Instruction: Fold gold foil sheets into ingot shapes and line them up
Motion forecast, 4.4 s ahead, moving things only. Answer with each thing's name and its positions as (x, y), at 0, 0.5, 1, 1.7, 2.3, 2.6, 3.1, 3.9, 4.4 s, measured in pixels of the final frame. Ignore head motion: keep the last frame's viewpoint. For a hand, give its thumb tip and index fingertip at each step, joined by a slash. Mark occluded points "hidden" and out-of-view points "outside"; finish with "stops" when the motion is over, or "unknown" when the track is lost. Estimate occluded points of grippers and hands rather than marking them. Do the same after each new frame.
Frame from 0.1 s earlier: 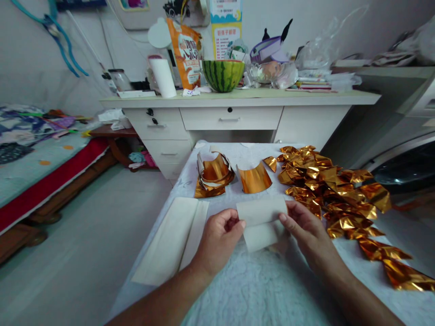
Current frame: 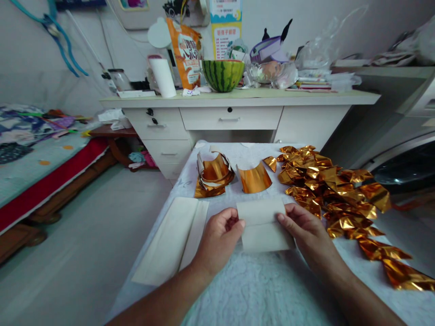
gold foil sheet with white backing: (264, 225) (256, 228) (255, 231) (263, 233) (264, 233) (262, 233) (260, 227) stops
left hand: (245, 221)/(244, 226) (239, 223)/(236, 208) (240, 229)/(249, 227) (249, 242)/(261, 238) (254, 243)/(263, 235) (254, 244)/(263, 236) (261, 242)/(258, 238) (247, 231)/(255, 230) (246, 232)/(252, 229)
right hand: (279, 213)/(278, 217) (269, 219)/(278, 210) (267, 224)/(268, 225) (283, 230)/(279, 233) (292, 245)/(274, 242) (285, 247)/(276, 250) (276, 233)/(275, 238) (270, 225)/(271, 215) (269, 223)/(272, 220)

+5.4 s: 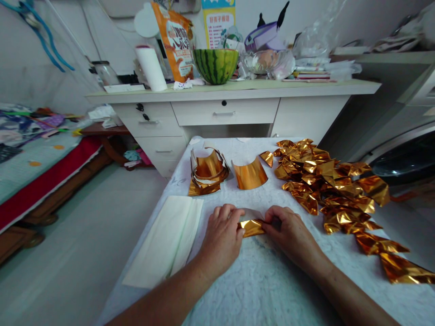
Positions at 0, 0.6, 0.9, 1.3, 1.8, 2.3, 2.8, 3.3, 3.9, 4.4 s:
left hand: (239, 229)/(246, 217) (239, 229)/(246, 218) (239, 230)/(245, 225) (238, 229)/(242, 230) (237, 230)/(242, 231) (239, 230)/(242, 232) (239, 229)/(242, 231) (238, 227)/(242, 227) stops

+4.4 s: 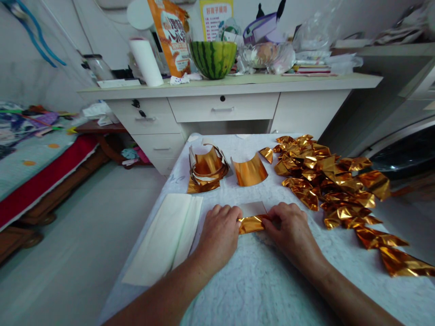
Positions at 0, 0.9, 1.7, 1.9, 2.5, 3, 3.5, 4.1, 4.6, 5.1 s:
left hand: (238, 223)/(241, 223) (234, 222)/(240, 224) (235, 222)/(241, 223) (233, 223)/(241, 221) (245, 227)/(239, 223) (233, 231)/(237, 222) (230, 232)/(237, 223) (227, 232)/(237, 223) (231, 238)/(238, 224) (241, 228)/(244, 230)
right hand: (264, 219)/(267, 225) (265, 218)/(269, 226) (265, 218)/(271, 223) (265, 217)/(267, 215) (256, 223)/(258, 224) (244, 226)/(258, 223) (257, 226)/(263, 221) (274, 222)/(276, 217) (272, 229)/(263, 226) (264, 227)/(258, 226)

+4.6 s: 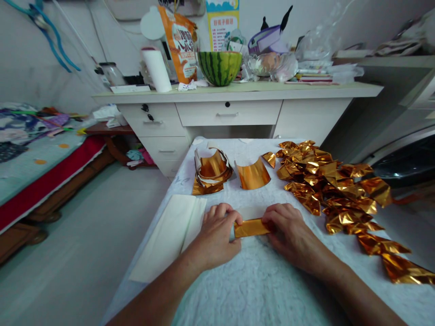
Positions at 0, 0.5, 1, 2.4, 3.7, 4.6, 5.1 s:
left hand: (234, 240)/(241, 226) (244, 230)/(247, 233) (240, 226)/(245, 229) (251, 240)/(256, 237) (256, 232)/(256, 237) (253, 231)/(253, 235) (251, 233)/(254, 232)
right hand: (275, 232)/(266, 229) (267, 230)/(261, 229) (269, 227)/(269, 231) (267, 237)/(262, 242) (269, 229)/(271, 237) (269, 228)/(271, 237) (269, 229)/(270, 234)

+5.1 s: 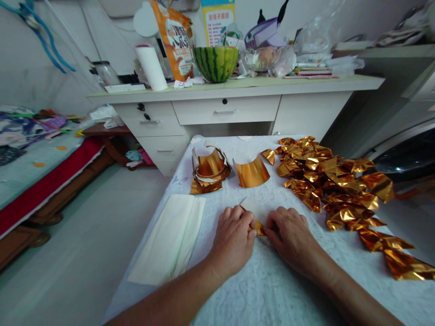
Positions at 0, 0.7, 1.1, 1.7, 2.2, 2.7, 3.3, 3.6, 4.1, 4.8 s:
left hand: (251, 232)/(254, 230) (252, 232)/(254, 232) (252, 233)/(255, 230) (251, 232)/(255, 232) (250, 232)/(256, 231) (249, 232)/(256, 231) (249, 233)/(257, 233) (251, 233)/(256, 233) (254, 232)/(256, 233) (246, 223)/(245, 214)
right hand: (269, 227)/(270, 232) (263, 229)/(264, 233) (263, 228)/(267, 221) (274, 229)/(269, 217) (272, 226)/(272, 216) (264, 228)/(269, 212) (269, 226)/(271, 213) (269, 225)/(269, 213) (270, 226)/(270, 213) (269, 227)/(272, 216)

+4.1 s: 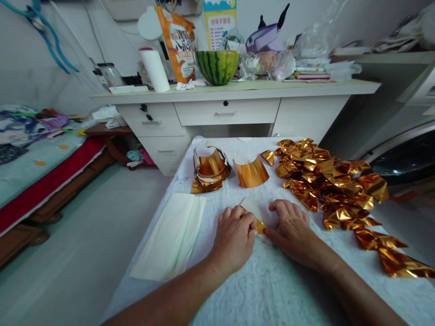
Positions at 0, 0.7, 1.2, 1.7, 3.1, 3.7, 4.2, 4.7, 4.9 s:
gold foil sheet with white backing: (259, 220) (256, 220) (256, 222) (253, 209) (261, 214) (261, 220) stops
left hand: (253, 231)/(255, 232) (245, 222)/(245, 213) (237, 218)/(240, 202) (237, 211)/(238, 210) (242, 225)/(253, 217) (257, 236)/(252, 240) (256, 242)/(259, 241) (257, 241)/(259, 243) (256, 241)/(255, 245)
right hand: (269, 226)/(269, 212) (268, 226)/(271, 216) (269, 226)/(269, 216) (273, 213)/(276, 196) (272, 209)/(274, 213) (270, 215)/(268, 213) (270, 217)/(264, 219) (267, 226)/(257, 230) (271, 237)/(260, 233)

